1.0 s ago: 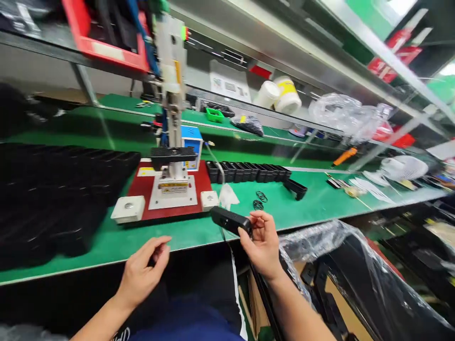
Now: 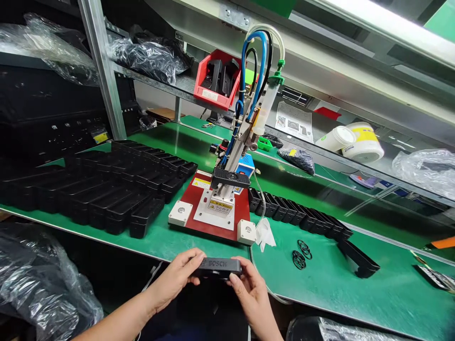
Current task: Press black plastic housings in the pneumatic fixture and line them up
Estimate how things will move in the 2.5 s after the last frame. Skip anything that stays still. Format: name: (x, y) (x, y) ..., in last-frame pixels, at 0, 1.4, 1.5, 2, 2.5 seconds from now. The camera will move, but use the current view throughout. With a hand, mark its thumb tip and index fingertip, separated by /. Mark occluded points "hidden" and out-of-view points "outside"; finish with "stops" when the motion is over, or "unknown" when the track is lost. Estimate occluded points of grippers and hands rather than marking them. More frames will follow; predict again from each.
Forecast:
black plastic housing: (217, 268) (235, 173) stops
left hand: (204, 253)/(207, 264) (226, 162)/(229, 162) (225, 162)/(229, 162) (221, 162)/(229, 165) (219, 165)/(227, 166)
right hand: (233, 276)/(230, 261) (244, 176)/(247, 163) (244, 176)/(247, 163) (251, 169)/(242, 167) (252, 172)/(242, 169)

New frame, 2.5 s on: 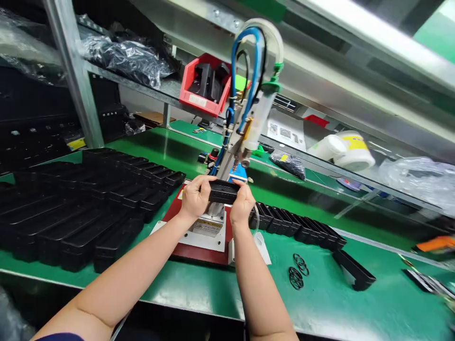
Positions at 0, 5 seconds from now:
left hand: (206, 179)/(215, 179) outside

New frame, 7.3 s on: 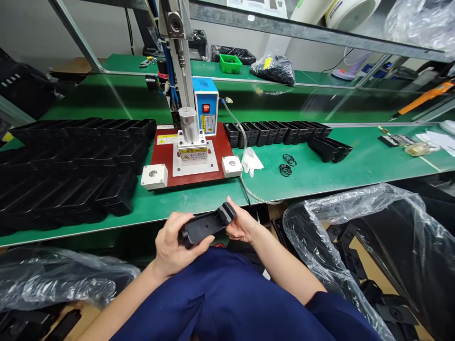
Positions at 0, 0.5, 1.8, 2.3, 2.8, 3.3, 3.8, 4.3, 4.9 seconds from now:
black plastic grille cover: (207, 225) (210, 234) (212, 223) (207, 215) (205, 215) (204, 215) (206, 215) (205, 221) (207, 220)
left hand: (208, 234)/(193, 215) (215, 247)/(200, 236) (223, 236)/(201, 211) (206, 227)/(190, 204) (199, 226)/(187, 207) (200, 225)/(193, 213) (201, 226)/(196, 216) (203, 229)/(197, 221) (201, 227)/(198, 221)
right hand: (228, 198)/(229, 224) (217, 202)/(222, 226) (219, 203)/(219, 218) (226, 193)/(223, 211) (228, 190)/(226, 214) (225, 191)/(225, 215) (227, 191)/(226, 214) (221, 202)/(220, 205) (227, 206)/(222, 202)

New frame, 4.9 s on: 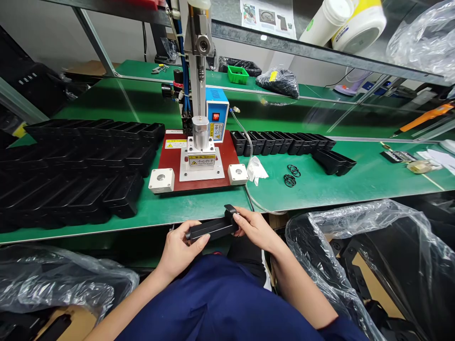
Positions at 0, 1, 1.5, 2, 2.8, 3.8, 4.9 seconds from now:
black plastic grille cover: (212, 227) (210, 219) (211, 219) (210, 214) (208, 212) (197, 116) (199, 123)
left hand: (206, 235)/(202, 228) (206, 231)/(200, 216) (207, 231)/(199, 214) (203, 227)/(197, 210) (197, 225)/(197, 218) (188, 118)/(182, 107) (179, 157)/(165, 132)
right hand: (233, 215)/(227, 210) (233, 217)/(229, 200) (234, 216)/(231, 199) (236, 217)/(233, 194) (236, 220)/(232, 196) (214, 135)/(217, 114) (252, 151)/(253, 138)

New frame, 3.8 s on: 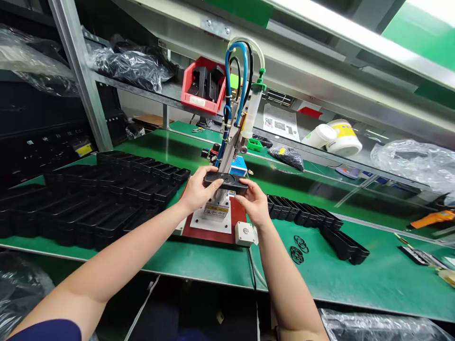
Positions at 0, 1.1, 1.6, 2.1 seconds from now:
black rubber O-ring: hidden hidden (294, 253) (282, 216)
left hand: (220, 182)/(216, 173) (202, 208)/(200, 188) unknown
right hand: (235, 198)/(240, 183) (260, 214)/(262, 203) (289, 252)/(290, 253) (280, 222)/(276, 220)

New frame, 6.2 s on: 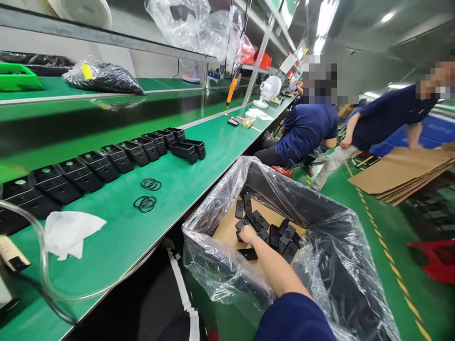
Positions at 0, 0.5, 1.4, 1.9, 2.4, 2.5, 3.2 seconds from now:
black plastic housing: (231, 242) (193, 233) hidden hidden hidden hidden hidden

